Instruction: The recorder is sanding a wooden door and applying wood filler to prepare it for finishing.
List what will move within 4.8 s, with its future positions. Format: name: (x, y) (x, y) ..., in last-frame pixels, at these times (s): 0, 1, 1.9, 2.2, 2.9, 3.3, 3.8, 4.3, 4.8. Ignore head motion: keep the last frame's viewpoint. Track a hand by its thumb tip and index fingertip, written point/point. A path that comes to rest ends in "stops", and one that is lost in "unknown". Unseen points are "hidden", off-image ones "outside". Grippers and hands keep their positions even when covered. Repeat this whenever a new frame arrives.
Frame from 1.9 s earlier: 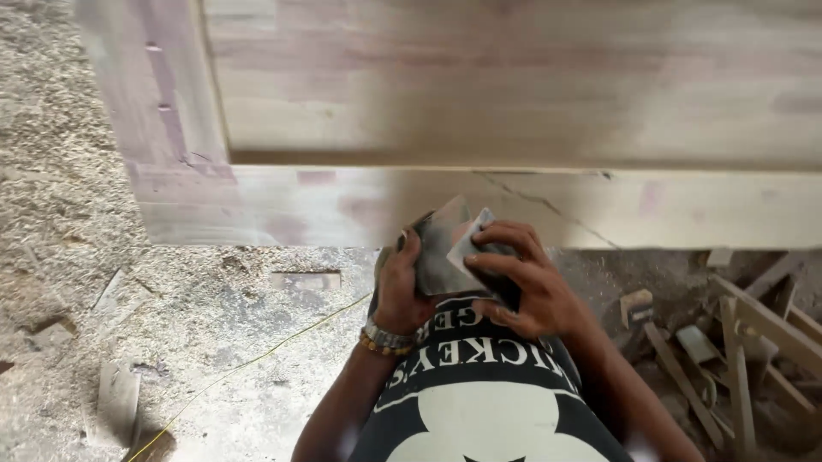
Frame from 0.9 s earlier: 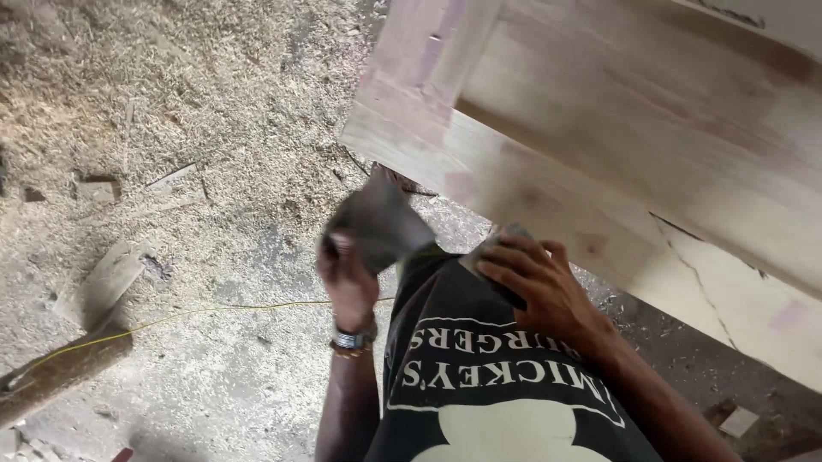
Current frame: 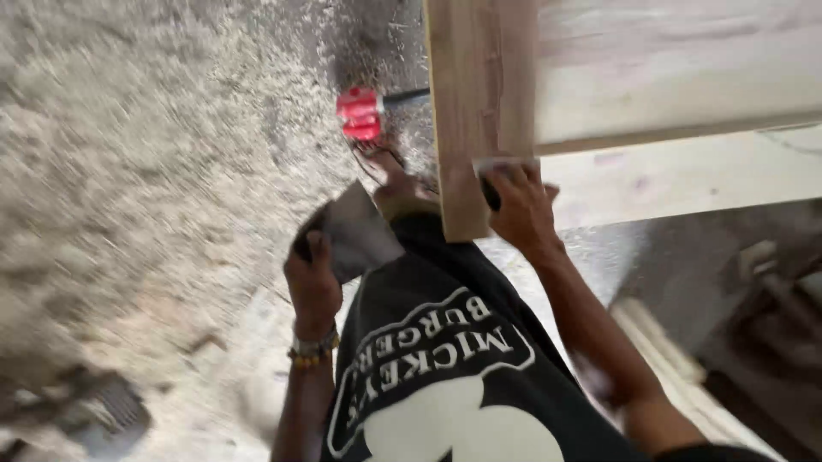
wide metal putty scraper with black grip: (349, 235) outside outside outside outside outside outside hidden hidden
smaller metal putty scraper with black grip: (502, 180) outside outside outside outside outside outside hidden hidden
left hand: (314, 241)/(328, 244) outside unknown
right hand: (500, 206)/(488, 176) (173, 109)/outside outside outside outside outside outside unknown

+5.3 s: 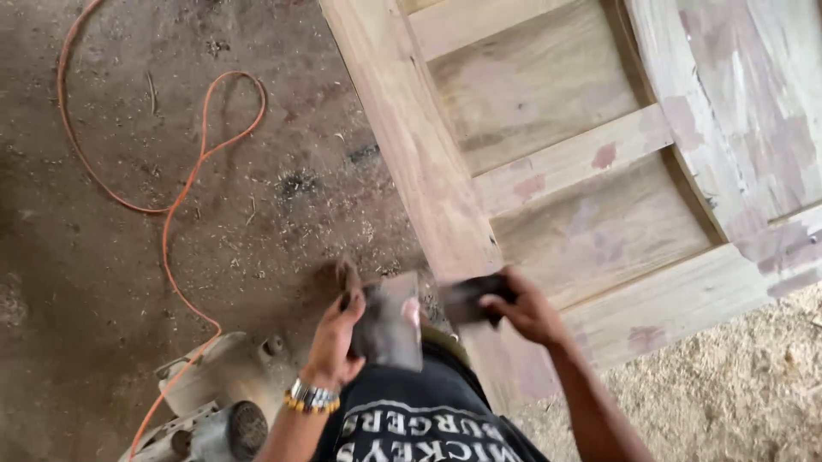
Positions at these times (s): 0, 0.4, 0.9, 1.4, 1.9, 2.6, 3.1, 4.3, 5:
wide metal putty scraper with black grip: (387, 323) (394, 163) (319, 54) (368, 36) (348, 80) (351, 67) (300, 52) outside outside
smaller metal putty scraper with black grip: (473, 298) (441, 179) (499, 46) (513, 66) outside outside (510, 10) outside outside
left hand: (357, 291)/(380, 289) (398, 140)/(409, 132) (292, 34)/(302, 33) (353, 8)/(362, 24) (328, 53)/(333, 67) (329, 42)/(341, 51) (274, 33)/(276, 59) outside outside
right hand: (475, 306)/(486, 284) (453, 215)/(419, 168) (504, 77)/(482, 48) (514, 86)/(491, 71) (561, 36)/(540, 4) (539, 10)/outside (523, 22)/(505, 4) outside outside

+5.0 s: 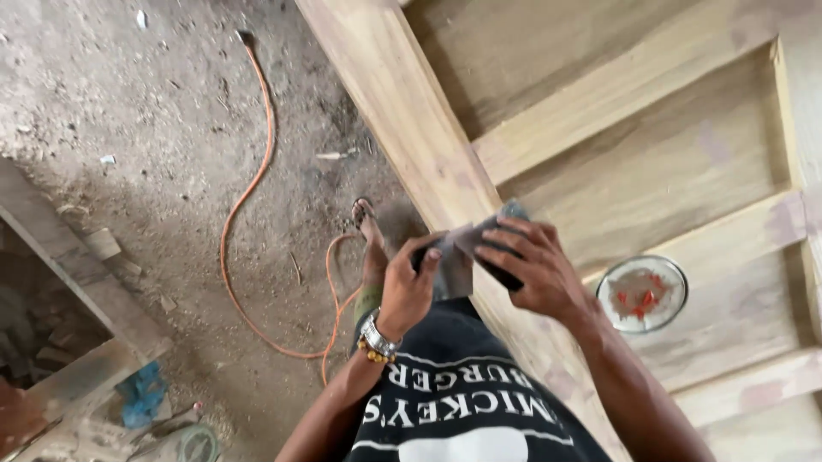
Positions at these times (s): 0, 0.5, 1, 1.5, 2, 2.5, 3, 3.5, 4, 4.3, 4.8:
wide metal putty scraper with black grip: (444, 257) (389, 191) (190, 69) (252, 128) (235, 106) (233, 102) (242, 91) (269, 76) (295, 41) (209, 32) (265, 97)
smaller metal putty scraper with black grip: (498, 244) (429, 210) (396, 48) outside outside outside outside (235, 16) (310, 12) (404, 0) outside
left hand: (437, 249)/(439, 236) (380, 177)/(390, 165) (148, 65)/(174, 63) (222, 116)/(239, 119) (206, 89)/(225, 95) (201, 91)/(221, 89) (199, 80)/(233, 110) (239, 70)/(264, 70) (278, 26)/(295, 22) (158, 22)/(190, 17) (211, 90)/(246, 93)
right hand: (507, 275)/(480, 249) (420, 251)/(399, 209) (404, 83)/(376, 47) (411, 16)/outside (408, 25)/(385, 0) outside outside (262, 51)/(205, 3) (332, 53)/(287, 15) (421, 46)/(386, 21) outside

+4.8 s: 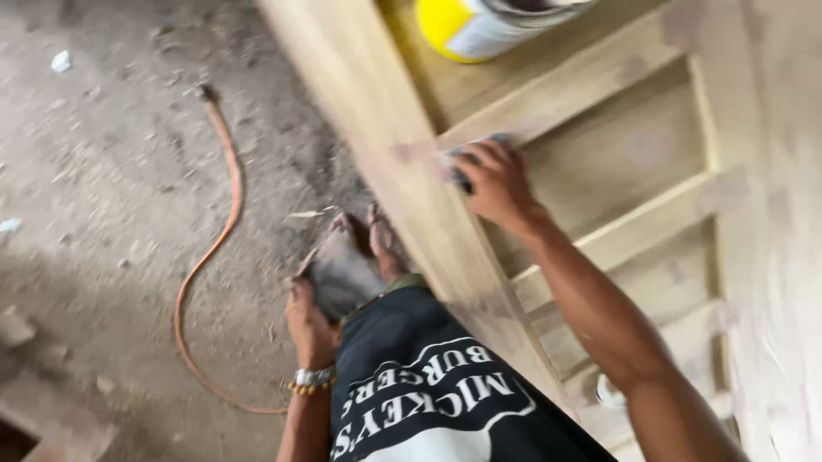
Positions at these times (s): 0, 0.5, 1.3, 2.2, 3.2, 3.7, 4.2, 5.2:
wide metal putty scraper with black grip: (340, 272) (403, 238) (448, 190) (432, 219) (566, 221) (477, 209) (484, 223) (565, 241)
smaller metal putty scraper with black grip: (471, 162) (450, 267) (682, 89) (682, 39) (616, 280) (732, 179) (708, 199) (647, 288)
left hand: (292, 277)/(316, 266) (389, 241)/(401, 234) (431, 175)/(426, 158) (416, 199)/(414, 213) (565, 210)/(559, 189) (473, 193)/(463, 194) (481, 204)/(474, 203) (559, 237)/(567, 239)
right hand: (468, 184)/(455, 161) (454, 317)/(435, 284) (673, 111)/(674, 78) (675, 70)/(680, 32) (605, 297)/(605, 266) (717, 199)/(733, 178) (705, 215)/(719, 193) (619, 313)/(661, 279)

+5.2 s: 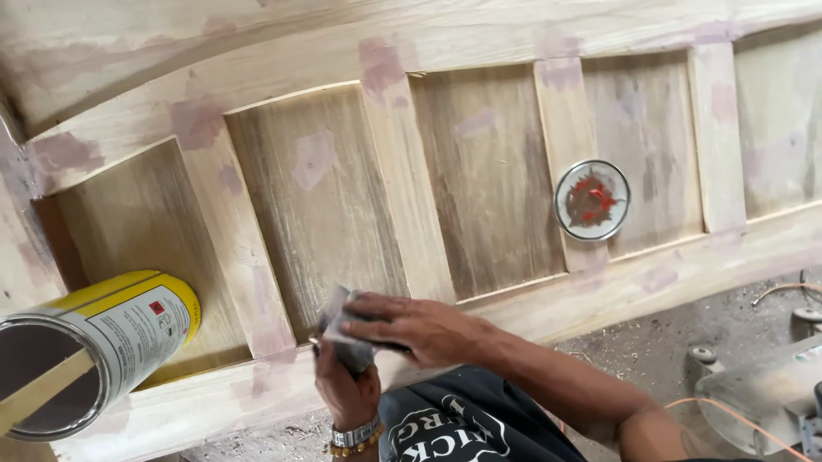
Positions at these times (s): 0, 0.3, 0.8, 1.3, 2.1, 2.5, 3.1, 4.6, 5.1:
wide metal putty scraper with black grip: (334, 327) (356, 340) (378, 311) (358, 245) (353, 243) (364, 246) (365, 259) outside outside
smaller metal putty scraper with black grip: (360, 323) (419, 324) (481, 292) (592, 65) (584, 60) (542, 75) (557, 109) outside outside
left hand: (324, 339)/(334, 323) (327, 352)/(323, 331) (343, 326)/(340, 308) (324, 239)/(335, 232) (325, 236)/(335, 233) (335, 239)/(345, 234) (334, 251)/(346, 248) outside outside
right hand: (383, 348)/(336, 332) (435, 333)/(416, 313) (485, 314)/(461, 304) (591, 58)/(586, 52) (581, 55)/(583, 47) (553, 92)/(544, 70) (571, 123)/(561, 96) outside outside

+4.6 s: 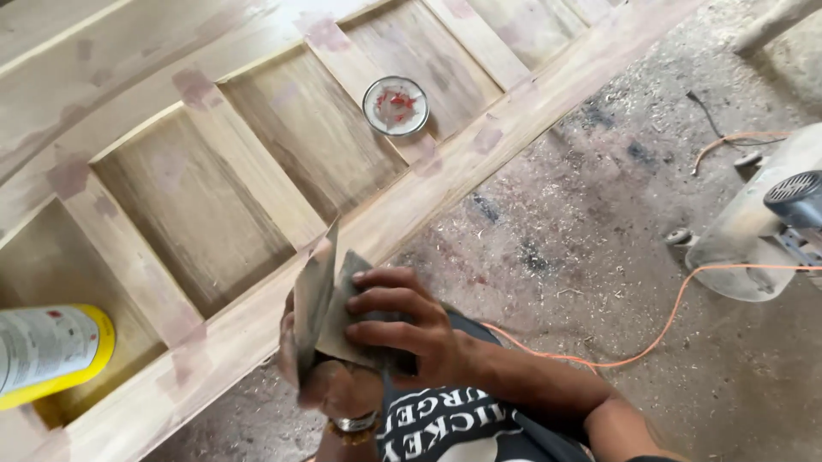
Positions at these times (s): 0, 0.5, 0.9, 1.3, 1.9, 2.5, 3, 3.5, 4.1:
wide metal putty scraper with black grip: (313, 302) (570, 247) (720, 189) (693, 171) (596, 263) outside outside outside outside
smaller metal putty scraper with black grip: (356, 314) (594, 232) (776, 163) (770, 223) (714, 173) (278, 408) outside (71, 443) (46, 461)
left hand: (281, 330)/(304, 283) (576, 277)/(559, 223) (729, 191)/(730, 166) (662, 162)/(695, 166) (542, 258)/(541, 224) outside outside outside outside
right hand: (360, 357)/(349, 331) (564, 270)/(596, 239) (746, 197)/(780, 169) (759, 228)/(792, 212) (636, 180)/(643, 160) (298, 416)/(288, 404) outside (66, 453)/(69, 429) outside/(45, 446)

